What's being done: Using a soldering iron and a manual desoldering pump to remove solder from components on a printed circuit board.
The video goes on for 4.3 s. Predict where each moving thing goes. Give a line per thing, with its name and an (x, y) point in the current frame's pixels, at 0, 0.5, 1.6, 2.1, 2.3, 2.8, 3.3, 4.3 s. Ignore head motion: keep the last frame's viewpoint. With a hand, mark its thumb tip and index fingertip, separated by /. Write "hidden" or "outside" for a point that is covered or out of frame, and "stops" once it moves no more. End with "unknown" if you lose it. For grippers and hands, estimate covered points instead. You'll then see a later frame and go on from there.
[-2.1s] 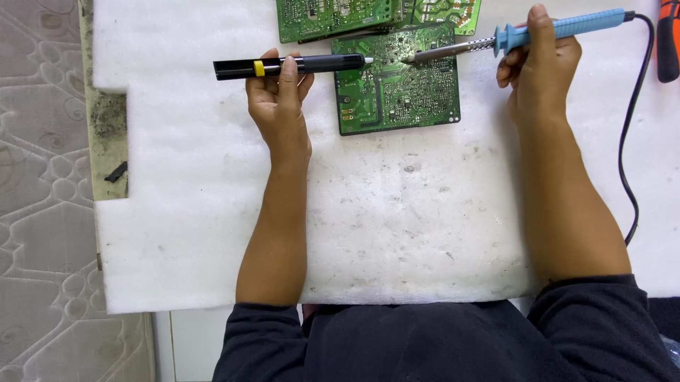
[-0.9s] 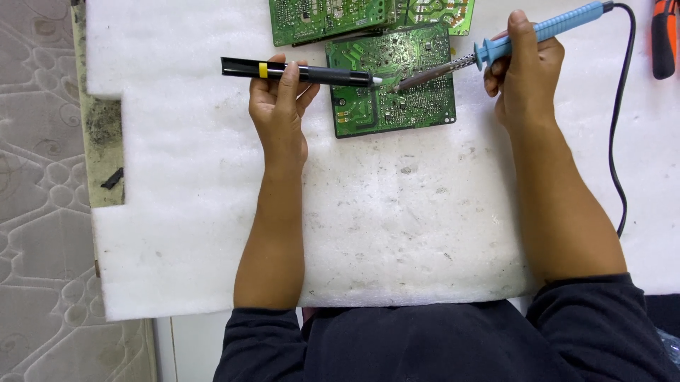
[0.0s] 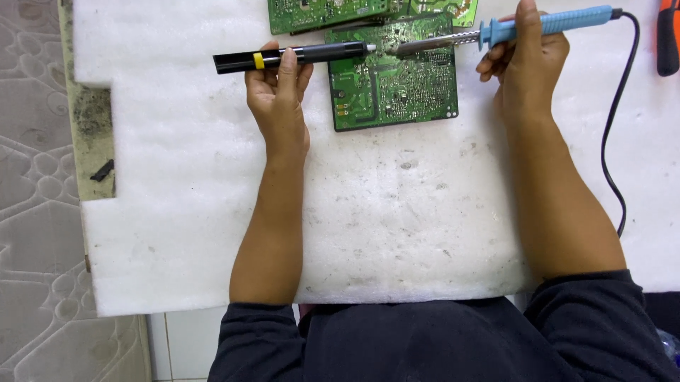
black desoldering pump with yellow band: (293, 56) (292, 54) (291, 54) (292, 56) (294, 57) (298, 57) (275, 55) (259, 51)
soldering iron with light blue handle: (503, 32) (517, 23) (527, 29) (523, 36) (520, 35) (531, 30) (509, 33) (499, 29)
left hand: (289, 55)/(276, 44) (289, 53)/(276, 42) (288, 52)/(274, 42) (290, 55)/(278, 44) (293, 56)/(280, 45) (294, 53)/(278, 41) (274, 52)/(262, 43) (248, 51)/(242, 45)
right hand: (530, 1)/(498, 26) outside/(520, 23) outside/(543, 38) outside/(536, 31) outside/(531, 31) outside/(558, 35) (532, 0)/(507, 26) (518, 9)/(501, 19)

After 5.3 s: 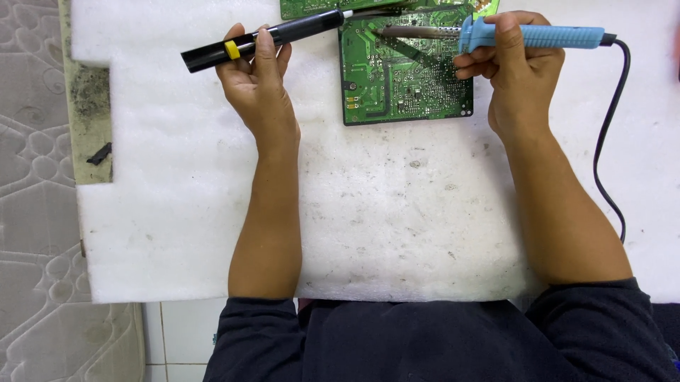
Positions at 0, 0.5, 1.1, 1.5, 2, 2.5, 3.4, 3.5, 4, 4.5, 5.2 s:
black desoldering pump with yellow band: (266, 38) (278, 39) (294, 42) (304, 43) (302, 43) (303, 44) (302, 43) (301, 44) (300, 44) (296, 46) (295, 49)
soldering iron with light blue handle: (490, 35) (524, 35) (548, 28) (528, 33) (576, 23) (564, 18) (536, 33) (548, 25) (531, 33) (532, 32) (556, 37)
left hand: (263, 37)/(242, 28) (277, 36)/(259, 28) (297, 40)/(276, 27) (305, 41)/(285, 28) (304, 42)/(283, 26) (305, 42)/(283, 28) (304, 42)/(281, 29) (305, 42)/(282, 29) (303, 43)/(280, 29) (291, 39)/(276, 28) (290, 38)/(277, 30)
right hand: (504, 16)/(489, 23) (547, 5)/(522, 29) outside/(550, 25) (553, 2)/(528, 27) outside/(581, 19) outside/(563, 18) outside/(538, 27) outside/(543, 23) (554, 2)/(526, 29) outside/(527, 30) outside/(554, 36)

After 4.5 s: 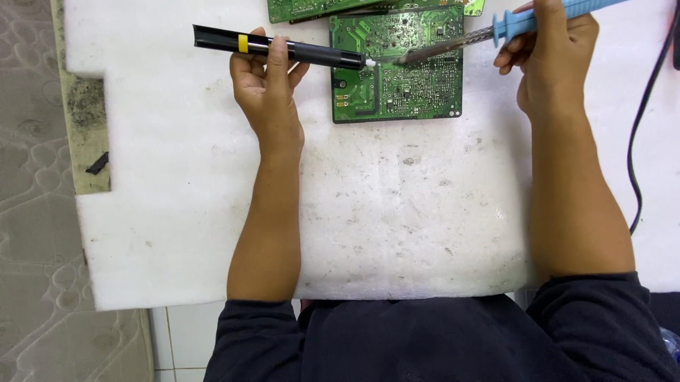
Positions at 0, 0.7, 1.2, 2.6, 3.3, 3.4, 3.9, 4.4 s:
soldering iron with light blue handle: (518, 24) (543, 29) (537, 23) (515, 28) (536, 13) (514, 21) (510, 16) (508, 23)
right hand: outside/(513, 23) outside/(542, 28) outside/(533, 20) outside/(507, 23) outside/(536, 9) outside/(508, 17) outside/(511, 11) outside/(501, 18)

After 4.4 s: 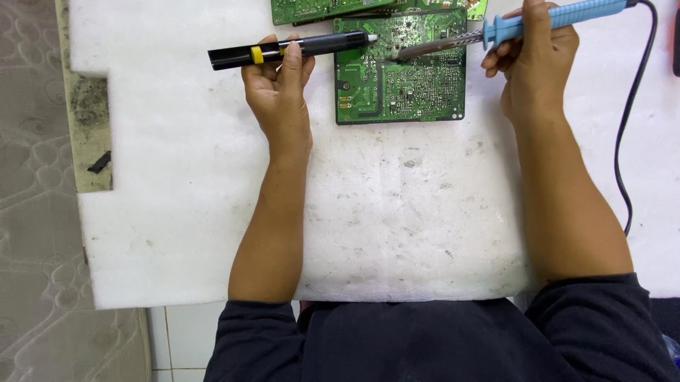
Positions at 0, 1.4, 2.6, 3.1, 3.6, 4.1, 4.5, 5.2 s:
black desoldering pump with yellow band: (292, 49) (307, 59) (306, 54) stops
soldering iron with light blue handle: (510, 28) (519, 39) (556, 24) (555, 24) (552, 26) (547, 28) (559, 22) (561, 21)
left hand: (293, 50)/(272, 39) (308, 50)/(297, 43) (310, 50)/(293, 39) stops
right hand: outside/(504, 23) outside/(522, 37) outside/(556, 20) outside/(554, 20) outside/(550, 21) outside/(546, 23) outside/(557, 21) outside/(563, 28)

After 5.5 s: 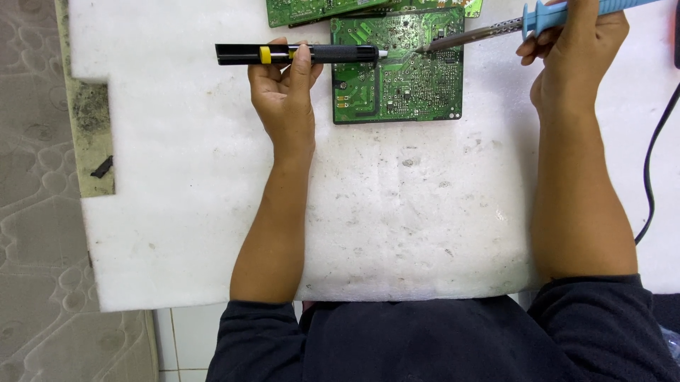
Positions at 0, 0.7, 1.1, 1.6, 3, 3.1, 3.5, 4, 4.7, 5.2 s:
soldering iron with light blue handle: (550, 17) (545, 19) (538, 21) (530, 22) (559, 10) (553, 15) (549, 16) (534, 21) (551, 16) (553, 13)
right hand: outside/(546, 19) outside/(543, 19) outside/(535, 21) outside/(528, 20) outside/(563, 23) outside/(553, 24) outside/(545, 18) outside/(532, 21) outside/(552, 21) outside/(557, 22)

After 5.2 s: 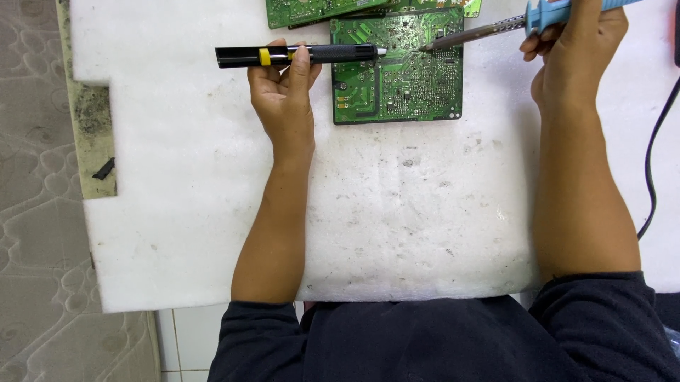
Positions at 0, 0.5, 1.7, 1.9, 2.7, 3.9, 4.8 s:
black desoldering pump with yellow band: (301, 54) (300, 54) (301, 54) (300, 54) (279, 53) (295, 53) (295, 51)
soldering iron with light blue handle: (552, 13) (562, 4) (554, 4) (547, 0) (495, 29) (519, 20) (525, 9)
left hand: (301, 54)/(282, 43) (300, 53)/(282, 43) (302, 54)/(283, 42) (302, 54)/(282, 44) (279, 51)/(261, 43) (283, 48)/(277, 43) (290, 49)/(276, 43)
right hand: outside/(557, 21) outside/(568, 19) outside/(554, 24) outside/(547, 19) outside/(492, 25) outside/(514, 15) outside/(523, 5)

